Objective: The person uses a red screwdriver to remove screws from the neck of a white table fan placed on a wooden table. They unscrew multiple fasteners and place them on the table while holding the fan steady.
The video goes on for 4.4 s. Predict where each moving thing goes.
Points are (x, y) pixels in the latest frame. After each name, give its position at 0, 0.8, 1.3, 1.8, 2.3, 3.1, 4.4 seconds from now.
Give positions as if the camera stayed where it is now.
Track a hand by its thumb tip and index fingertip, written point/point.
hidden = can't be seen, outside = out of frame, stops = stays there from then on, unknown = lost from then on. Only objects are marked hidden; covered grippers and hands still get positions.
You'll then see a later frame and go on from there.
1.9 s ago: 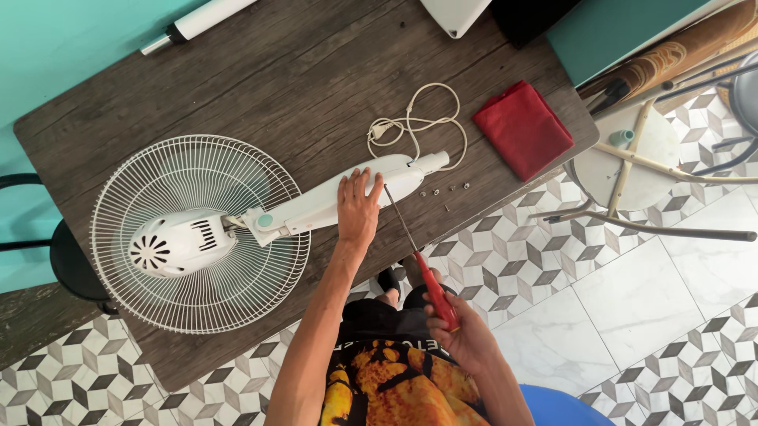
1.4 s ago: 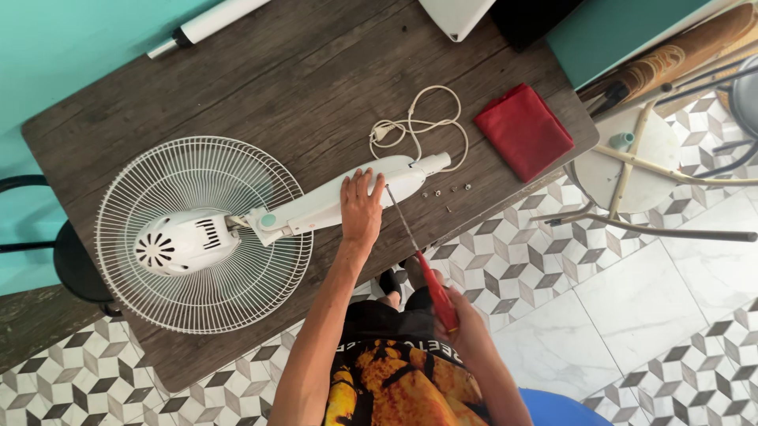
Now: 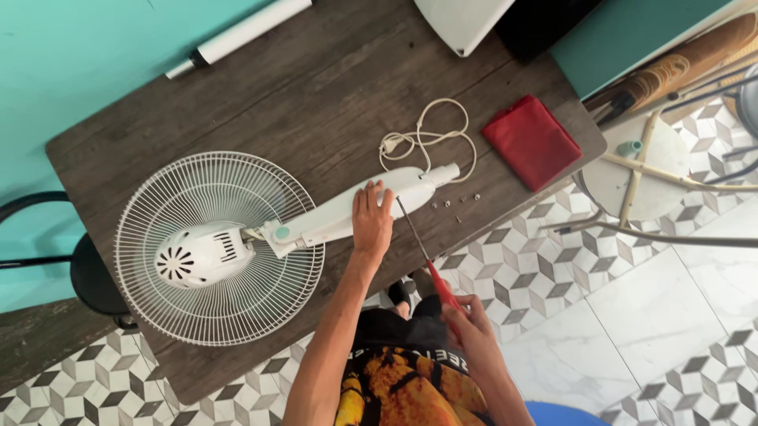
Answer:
right hand: (448, 306)/(451, 306) (449, 305)/(454, 293) (459, 295)/(454, 293) (471, 295)/(450, 295) (450, 297)/(462, 280) (452, 293)/(469, 274) (448, 287)/(437, 293)

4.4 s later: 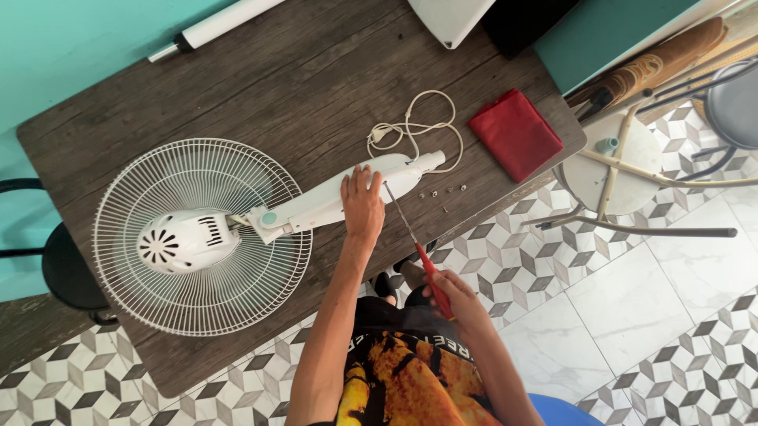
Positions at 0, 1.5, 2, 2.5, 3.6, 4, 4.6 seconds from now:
right hand: (439, 274)/(428, 281) (439, 274)/(415, 273) (445, 272)/(418, 272) (444, 277)/(449, 262) (437, 269)/(429, 281) (439, 275)/(431, 279) (444, 276)/(423, 284)

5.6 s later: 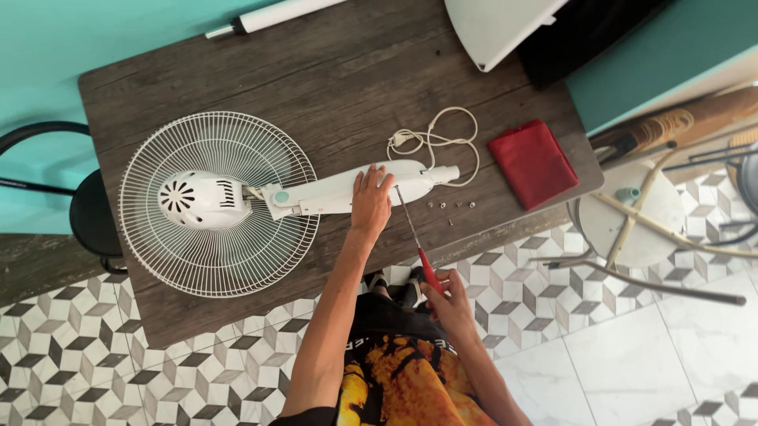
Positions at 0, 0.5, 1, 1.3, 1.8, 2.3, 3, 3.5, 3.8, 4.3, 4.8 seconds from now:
left hand: (385, 195)/(391, 177) (388, 200)/(393, 179) (386, 205)/(391, 183) (406, 207)/(382, 184) (429, 265)/(421, 265) (423, 259)/(424, 257) (434, 261)/(436, 261) (432, 264)/(439, 259) (441, 270)/(444, 263) stops
right hand: (423, 285)/(432, 282) (448, 275)/(435, 286) (447, 277)/(434, 285) (447, 274)/(434, 281) (422, 291)/(427, 291) (441, 295)/(430, 298) (439, 292)/(438, 295) (451, 284)/(438, 292) (433, 291)/(449, 280) (440, 297)/(468, 284) (458, 288)/(439, 292)

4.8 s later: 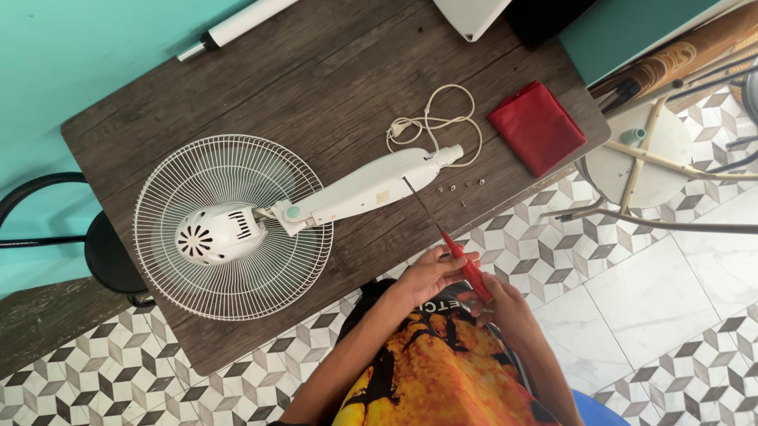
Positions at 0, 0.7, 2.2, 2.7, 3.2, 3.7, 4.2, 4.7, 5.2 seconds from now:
red-handled screwdriver: (452, 246) (450, 245) (446, 244) (451, 244) (449, 249) (446, 248) (439, 266) (425, 268) (428, 272)
left hand: (463, 258)/(463, 248) (460, 258)/(458, 248) (396, 191)/(391, 157) (392, 203)/(393, 167) (389, 202)/(396, 168) (390, 201)/(399, 165) (396, 174)/(388, 162) (398, 177)/(383, 160) (405, 186)/(384, 163)
right hand: (488, 274)/(469, 280) (475, 282)/(471, 281) (476, 272)/(454, 283) (464, 277)/(478, 278) (477, 277)/(457, 287) (453, 281)/(465, 277) (458, 288)/(438, 295) (424, 294)/(441, 301) (439, 296)/(431, 301)

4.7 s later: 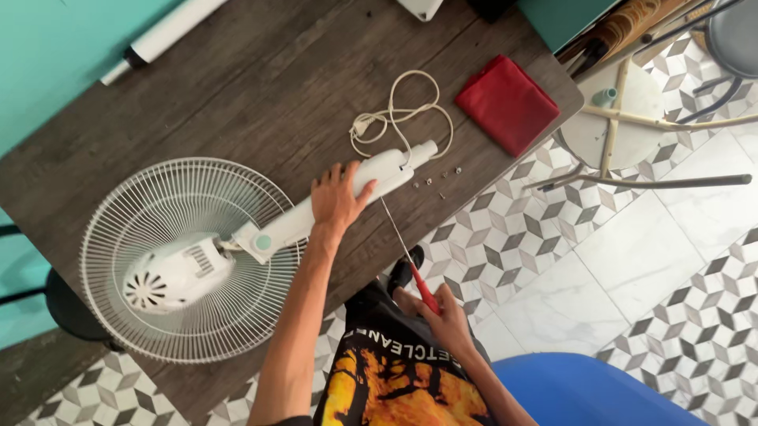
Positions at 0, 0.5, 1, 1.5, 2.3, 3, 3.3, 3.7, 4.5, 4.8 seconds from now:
red-handled screwdriver: (416, 273) (419, 277) (419, 277) (421, 279) (422, 274) (428, 261) (426, 263) (419, 268) stops
left hand: (373, 183)/(355, 167) (381, 191)/(356, 169) (384, 195)/(356, 171) (386, 196)/(356, 173) (387, 196)/(354, 172) (375, 177)/(347, 159) (380, 182)/(349, 160) (382, 186)/(349, 162) stops
right hand: (419, 301)/(437, 305) (435, 301)/(427, 307) (431, 299)/(424, 309) (434, 298)/(422, 307) (431, 305)/(436, 302) (453, 285)/(436, 291) (446, 289)/(435, 296) (443, 293)/(422, 306) (441, 292)/(430, 299) (421, 298)/(428, 301)

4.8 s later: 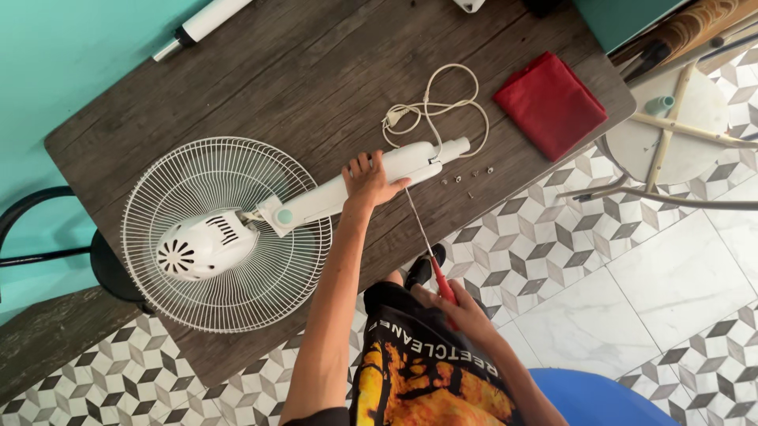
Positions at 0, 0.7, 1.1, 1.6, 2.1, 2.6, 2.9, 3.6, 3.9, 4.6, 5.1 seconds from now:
red-handled screwdriver: (436, 269) (436, 264) (444, 259) (436, 260) (445, 262) (436, 260) (436, 266) (441, 270) (429, 275) (421, 255) (414, 246)
left hand: (410, 183)/(378, 156) (404, 170)/(378, 152) (404, 167)/(380, 150) (406, 166)/(380, 150) (409, 170)/(382, 151) (410, 173)/(380, 151) (411, 174)/(381, 145) (355, 208)/(352, 164) (364, 198)/(354, 167) (359, 178)/(355, 155) (358, 185)/(355, 159)
right hand: (434, 296)/(441, 300) (446, 291)/(443, 292) (466, 274)/(446, 291) (439, 289)/(448, 288) (445, 290)/(461, 286) (438, 295)/(449, 294) (439, 300)/(452, 295) (447, 307)/(456, 298) (448, 308)/(448, 300) (442, 293)/(450, 276) (437, 279)/(442, 263)

